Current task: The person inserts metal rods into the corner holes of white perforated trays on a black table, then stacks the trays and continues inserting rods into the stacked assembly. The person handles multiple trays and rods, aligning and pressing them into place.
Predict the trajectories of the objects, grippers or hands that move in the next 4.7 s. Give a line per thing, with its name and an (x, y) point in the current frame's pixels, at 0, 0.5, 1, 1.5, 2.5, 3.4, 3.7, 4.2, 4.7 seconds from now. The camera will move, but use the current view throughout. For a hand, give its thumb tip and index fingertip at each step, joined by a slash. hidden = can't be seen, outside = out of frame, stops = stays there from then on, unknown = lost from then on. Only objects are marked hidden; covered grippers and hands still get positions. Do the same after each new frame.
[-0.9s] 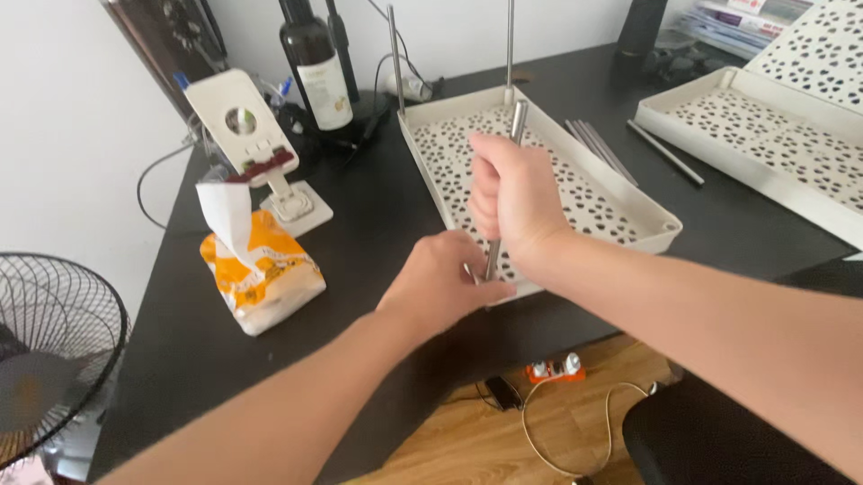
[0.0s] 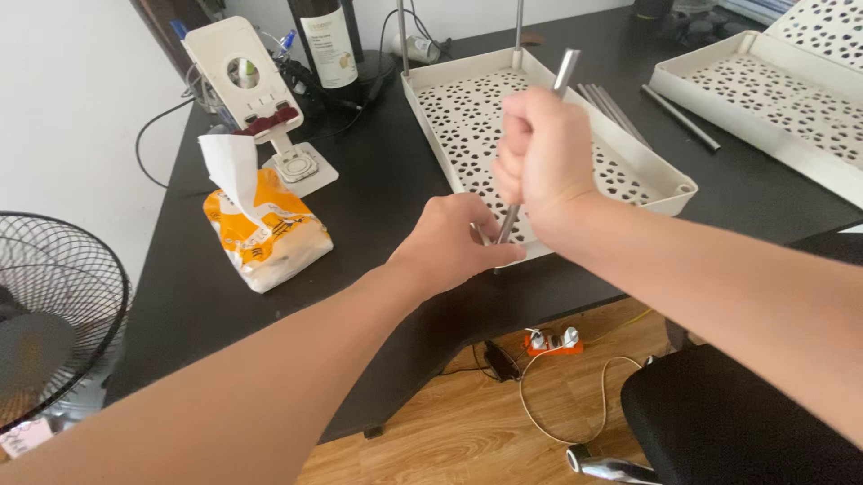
metal rod: (535, 148) (500, 167) (522, 160) (513, 164) (494, 145) stops
metal rod: (680, 116) (680, 116) (680, 116) (680, 116) (680, 116) (680, 116) (680, 116) (672, 130) (665, 144)
left hand: (519, 257)/(488, 243) (503, 270)/(492, 242) (509, 263)/(496, 237) (502, 266)/(495, 235) (448, 176)/(470, 151) (621, 126)/(623, 125) (614, 148)/(610, 150) (611, 148)/(604, 148) (610, 142)/(610, 134)
right hand: (516, 97)/(554, 145) (467, 134)/(501, 179) (490, 151)/(509, 199) (487, 155)/(498, 204) (512, 174)/(492, 121) (634, 142)/(625, 132) (621, 147)/(624, 149) (617, 144)/(635, 126) (632, 122)/(650, 117)

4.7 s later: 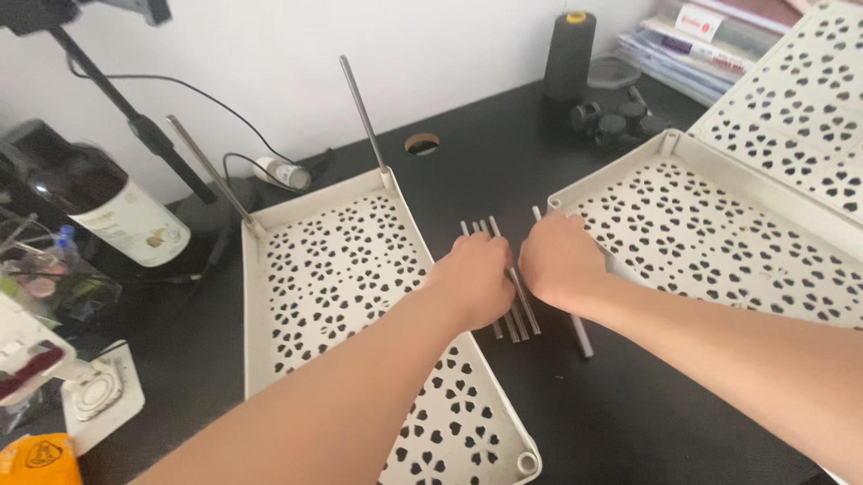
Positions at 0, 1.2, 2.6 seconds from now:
metal rod: (564, 283) (518, 293) (513, 341)
left hand: (499, 283)/(503, 264) (549, 449)/(552, 426) (511, 379)/(497, 349)
right hand: (533, 239)/(556, 230) (494, 209)/(515, 270) (480, 268)/(521, 326)

